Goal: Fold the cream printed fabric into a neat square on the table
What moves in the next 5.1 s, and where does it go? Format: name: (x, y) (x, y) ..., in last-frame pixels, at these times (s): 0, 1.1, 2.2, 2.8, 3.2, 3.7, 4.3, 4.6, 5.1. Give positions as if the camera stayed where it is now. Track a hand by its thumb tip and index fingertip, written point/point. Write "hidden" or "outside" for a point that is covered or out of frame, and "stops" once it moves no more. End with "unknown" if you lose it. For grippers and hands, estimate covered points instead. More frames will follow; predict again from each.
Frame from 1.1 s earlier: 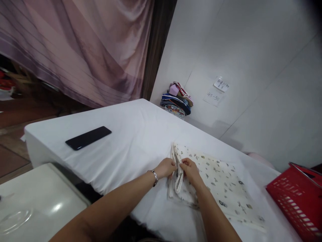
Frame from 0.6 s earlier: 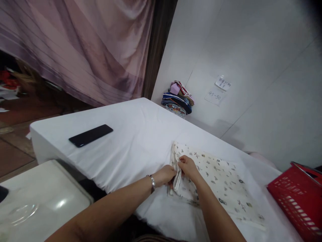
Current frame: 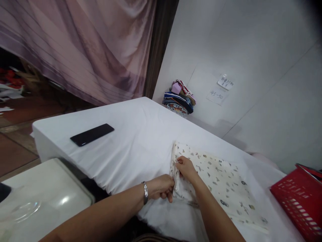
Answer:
cream printed fabric: (215, 182) (211, 181) (203, 174) (205, 172) (202, 176) (201, 176) (198, 175) stops
left hand: (176, 189)/(176, 191) (177, 162)/(179, 157) (178, 140)/(176, 138) (184, 154)/(182, 146) stops
right hand: (176, 165)/(176, 163) (173, 197)/(166, 191) (162, 189)/(161, 183) (194, 179)/(188, 172) (193, 152)/(194, 145) (204, 154)/(206, 149) (217, 160)/(219, 157) (224, 165)/(226, 161) (233, 178)/(235, 174)

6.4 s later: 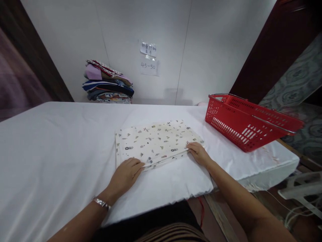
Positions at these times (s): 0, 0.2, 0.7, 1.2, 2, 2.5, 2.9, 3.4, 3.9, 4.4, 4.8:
cream printed fabric: (156, 143) (156, 143) (156, 143) (157, 143) (159, 145) (158, 146) stops
left hand: (142, 168)/(145, 166) (143, 168)/(145, 167) (143, 169)/(145, 167) (142, 169)/(143, 171) (139, 176)/(144, 173) (112, 185)/(116, 184) (114, 183)/(116, 185) (117, 186)/(120, 183) (120, 187)/(121, 184) (121, 186)/(121, 183) (121, 184)/(118, 190)
right hand: (189, 149)/(185, 148) (189, 150)/(185, 149) (181, 153)/(177, 153) (177, 155)/(173, 153) (160, 167)/(153, 165) (146, 170)/(141, 172) (122, 184)/(121, 181) (124, 179)/(124, 184) (125, 174)/(120, 178) (126, 173)/(124, 177) (123, 175)/(117, 180)

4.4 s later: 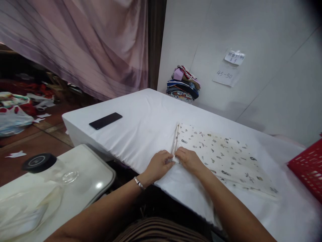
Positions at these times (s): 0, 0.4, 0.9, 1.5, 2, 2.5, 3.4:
cream printed fabric: (218, 155) (218, 156) (219, 158) (216, 156) (215, 157) (211, 153) (210, 150)
right hand: (178, 157)/(176, 159) (178, 156)/(172, 157) (177, 147)/(179, 152) (177, 145)/(176, 149) (176, 148)/(174, 151) (177, 139)/(174, 138) (174, 131)/(175, 121)

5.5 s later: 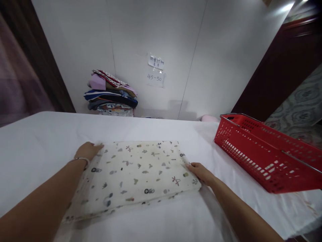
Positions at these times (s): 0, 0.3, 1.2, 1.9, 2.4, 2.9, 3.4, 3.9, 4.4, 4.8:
cream printed fabric: (137, 172) (137, 173) (137, 175) (138, 176) (138, 174) (143, 172) (142, 173) (141, 175) (147, 180) (145, 182)
right hand: (186, 164)/(186, 170) (193, 169)/(191, 175) (203, 189)/(196, 171) (202, 187)/(196, 170) (199, 184)/(195, 169) (201, 185)/(196, 171) (199, 187)/(193, 171) (187, 196)/(180, 193) (171, 201)/(168, 194) (147, 207)/(144, 201)

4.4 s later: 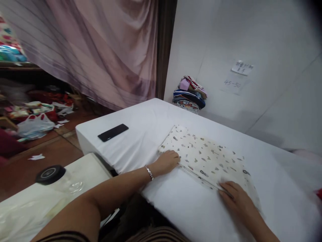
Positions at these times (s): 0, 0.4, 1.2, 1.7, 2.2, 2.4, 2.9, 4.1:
cream printed fabric: (207, 161) (207, 160) (208, 161) (207, 161) (207, 160) (207, 161) (209, 162) (199, 154)
left hand: (179, 164)/(179, 164) (159, 151)/(162, 147) (158, 152)/(165, 150) (160, 155)/(158, 154) (159, 154)/(161, 151) (160, 156)/(160, 154) (164, 152)/(163, 153) (163, 146)/(159, 142)
right hand: (222, 191)/(219, 186) (202, 178)/(199, 174) (191, 169)/(189, 170) (189, 173)/(187, 167) (191, 174)/(186, 167) (191, 175)/(186, 167) (192, 174)/(187, 168) (225, 194)/(220, 184)

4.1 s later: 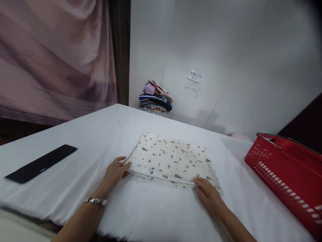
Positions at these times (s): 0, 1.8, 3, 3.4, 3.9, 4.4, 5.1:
cream printed fabric: (172, 159) (181, 164) (181, 166) (182, 166) (181, 166) stops
left hand: (133, 162)/(128, 158) (135, 161)/(132, 158) (133, 166)/(130, 166) (133, 169)/(130, 169) (129, 167)/(128, 163) (129, 171)/(129, 163) (132, 166)/(128, 163)
right hand: (199, 189)/(194, 182) (219, 184)/(220, 178) (143, 158)/(140, 149) (144, 157)/(141, 147) (136, 166)/(134, 162) (133, 168)/(132, 166) (132, 180)/(128, 171)

